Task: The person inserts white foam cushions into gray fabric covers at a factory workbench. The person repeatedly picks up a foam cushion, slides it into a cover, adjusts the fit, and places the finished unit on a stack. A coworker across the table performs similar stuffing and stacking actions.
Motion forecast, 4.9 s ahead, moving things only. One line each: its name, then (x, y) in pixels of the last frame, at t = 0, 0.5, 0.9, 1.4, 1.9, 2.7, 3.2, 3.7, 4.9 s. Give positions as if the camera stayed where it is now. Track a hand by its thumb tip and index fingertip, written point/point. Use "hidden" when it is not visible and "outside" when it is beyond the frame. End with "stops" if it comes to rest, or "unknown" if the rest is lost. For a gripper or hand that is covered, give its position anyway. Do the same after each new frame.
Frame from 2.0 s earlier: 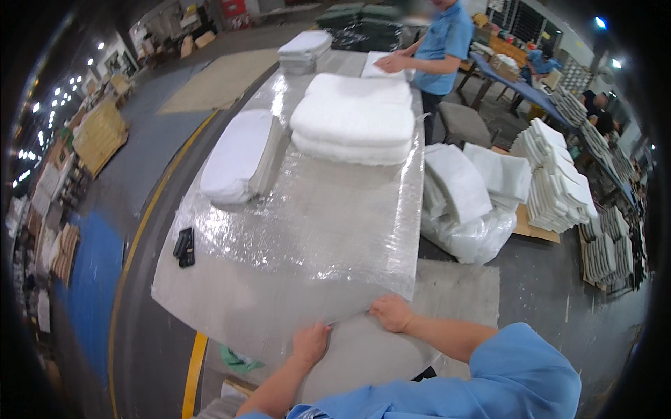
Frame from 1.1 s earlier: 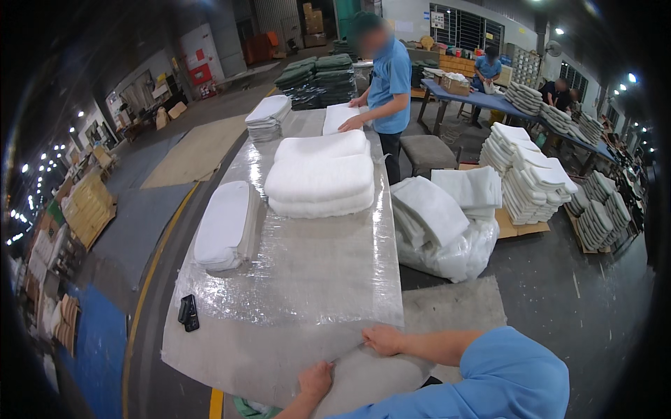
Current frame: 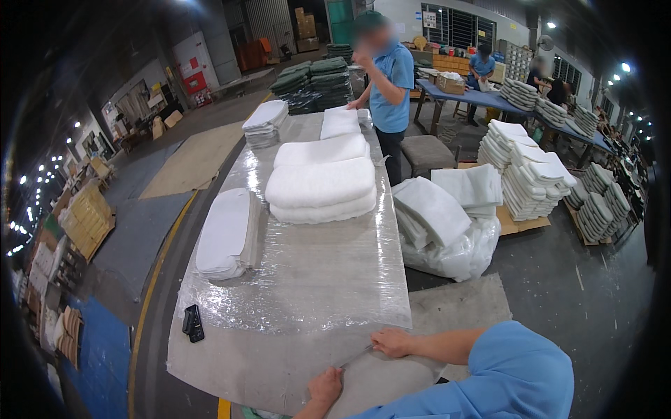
foam cushion in gray fabric cover: (381, 379) (384, 382) (385, 385) (383, 393) (385, 397) (349, 345) (343, 361) (351, 354) (347, 358)
left hand: (341, 370)/(334, 376) (343, 373)/(336, 380) (348, 377)/(340, 384) (348, 375)/(343, 381) (325, 413)/(319, 418) (257, 341)/(269, 334) (272, 295)/(286, 295) (322, 306)/(300, 296) (292, 272)/(292, 274)
right hand: (373, 349)/(375, 343) (377, 350)/(378, 345) (383, 351)/(384, 348) (385, 350)/(386, 347) (409, 359)/(421, 343) (427, 329)/(418, 322) (389, 380)/(382, 354) (354, 338)/(353, 325) (303, 298)/(300, 297)

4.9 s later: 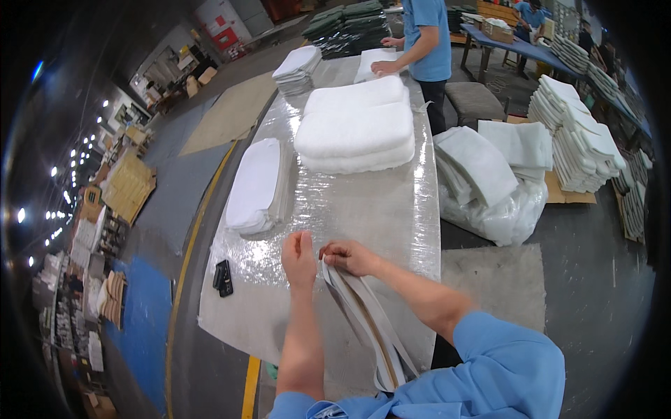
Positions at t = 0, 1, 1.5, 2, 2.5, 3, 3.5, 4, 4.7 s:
foam cushion in gray fabric cover: (365, 327) (367, 326) (373, 317) (374, 313) (371, 319) (375, 321) (368, 316) (378, 310) (395, 302)
left hand: (313, 232)/(314, 234) (311, 229)/(327, 225) (312, 240)/(320, 231) (316, 235)/(323, 225) (321, 189)/(347, 189) (362, 216)/(381, 216) (311, 226)/(323, 219) (332, 241)/(332, 229) (368, 354)/(379, 353)
right hand: (325, 259)/(323, 258) (339, 271)/(335, 271) (318, 218)/(310, 219) (333, 235)/(326, 222) (331, 257)/(328, 254) (338, 265)/(337, 266) (336, 262)/(331, 264) (316, 223)/(310, 221) (362, 206)/(363, 228)

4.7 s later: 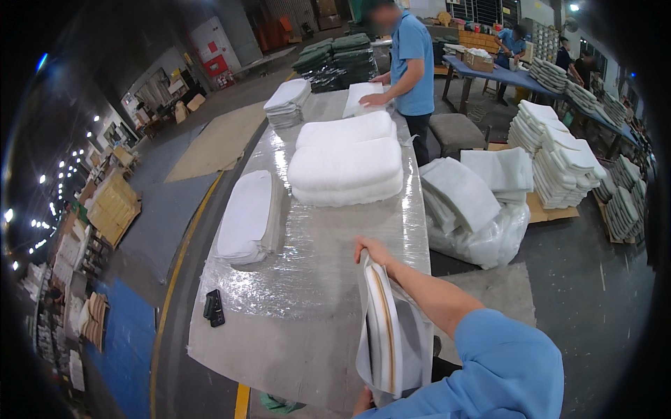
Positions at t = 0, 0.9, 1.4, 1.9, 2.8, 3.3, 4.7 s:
foam cushion in gray fabric cover: (390, 327) (371, 338) (382, 340) (394, 331) (425, 317) (369, 355) (398, 379)
left hand: (366, 378)/(376, 377) (335, 259)/(339, 254) (358, 270)/(358, 253) (365, 260)/(367, 251) (372, 348)/(372, 346) (291, 368)/(297, 369) (340, 403)/(340, 406)
right hand: (355, 236)/(357, 257) (411, 358)/(410, 345) (368, 272)/(374, 258) (370, 274)/(382, 278) (396, 256)/(397, 257) (422, 273)/(411, 287) (435, 326)/(439, 316)

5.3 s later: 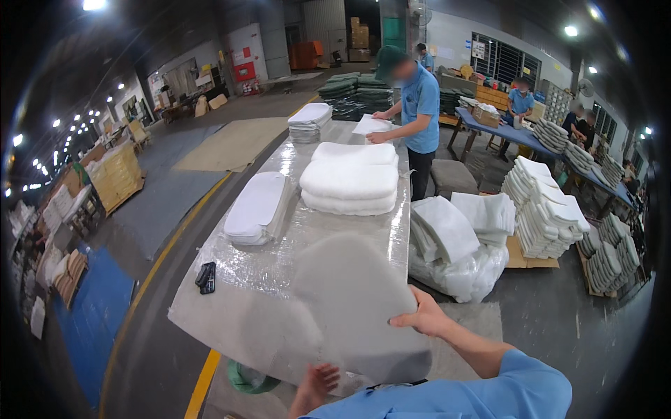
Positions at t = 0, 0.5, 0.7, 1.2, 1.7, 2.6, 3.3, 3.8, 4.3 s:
foam cushion in gray fabric cover: (359, 309) (357, 373) (362, 374) (361, 373) (367, 376) (361, 379) (357, 303) (360, 359) (360, 362)
left hand: (306, 362)/(326, 362) (333, 368)/(327, 372) (330, 362)/(325, 365) (332, 362)/(325, 371) (329, 359)/(324, 367) (314, 388)/(312, 388) (310, 370)/(300, 364) (306, 348)/(321, 356) (336, 354)/(331, 356)
right hand: (391, 322)/(389, 294) (375, 386)/(348, 378) (363, 339)/(354, 329) (351, 341)/(358, 339) (355, 340)/(354, 340) (374, 339)/(374, 342) (389, 296)/(396, 281) (396, 364)/(365, 348) (359, 344)/(352, 331)

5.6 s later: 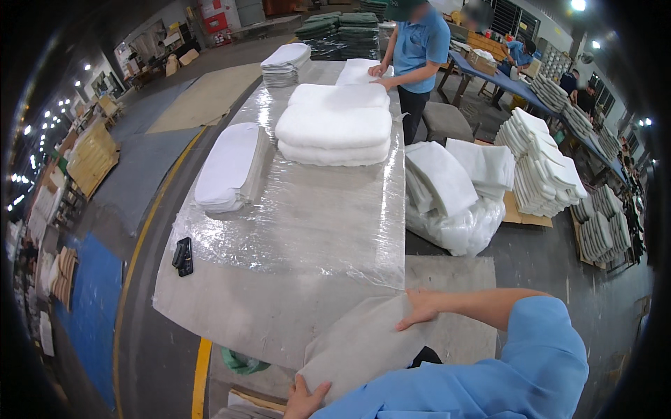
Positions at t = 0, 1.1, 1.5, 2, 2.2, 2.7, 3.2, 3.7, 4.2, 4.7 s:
foam cushion in gray fabric cover: (362, 346) (378, 350) (380, 352) (364, 345) (355, 339) (358, 338) (358, 333) (370, 302) (374, 266) (354, 283)
left hand: (325, 384)/(300, 374) (312, 372)/(296, 378) (304, 368)/(295, 375) (292, 368)/(300, 373) (289, 363)/(297, 367) (287, 376)/(290, 361) (271, 358)/(286, 361) (286, 353)/(273, 333) (292, 350)/(256, 331) (273, 342)/(268, 324)
right hand: (396, 329)/(411, 290) (387, 311)/(403, 312) (385, 301)/(392, 306) (415, 281)/(401, 295) (411, 280)/(395, 290) (407, 273)/(393, 292) (412, 264)/(388, 278) (445, 233)/(417, 231) (460, 246)/(425, 234) (403, 304)/(402, 258)

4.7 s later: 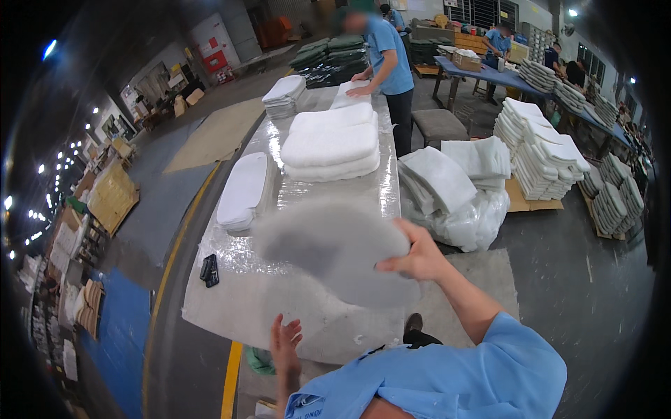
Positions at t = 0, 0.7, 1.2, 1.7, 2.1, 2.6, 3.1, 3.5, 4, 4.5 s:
foam cushion in gray fabric cover: (338, 255) (363, 334) (368, 336) (367, 334) (361, 337) (366, 341) (368, 337) (344, 304) (347, 305) (358, 290)
left hand: (286, 326)/(283, 314) (346, 325)/(341, 327) (341, 324)/(338, 329) (329, 346)/(326, 349) (336, 354)/(338, 351) (314, 358)/(323, 355) (303, 367)/(312, 367) (261, 328)/(275, 321) (263, 332)/(274, 321) (315, 349)/(296, 333)
right hand: (381, 270)/(375, 232) (356, 315)/(351, 302) (355, 310)/(359, 306) (376, 298)/(378, 290) (379, 314)/(375, 310) (382, 296)/(379, 295) (403, 282)/(405, 285) (411, 243)/(394, 255) (412, 249)/(394, 257) (417, 214)/(403, 227)

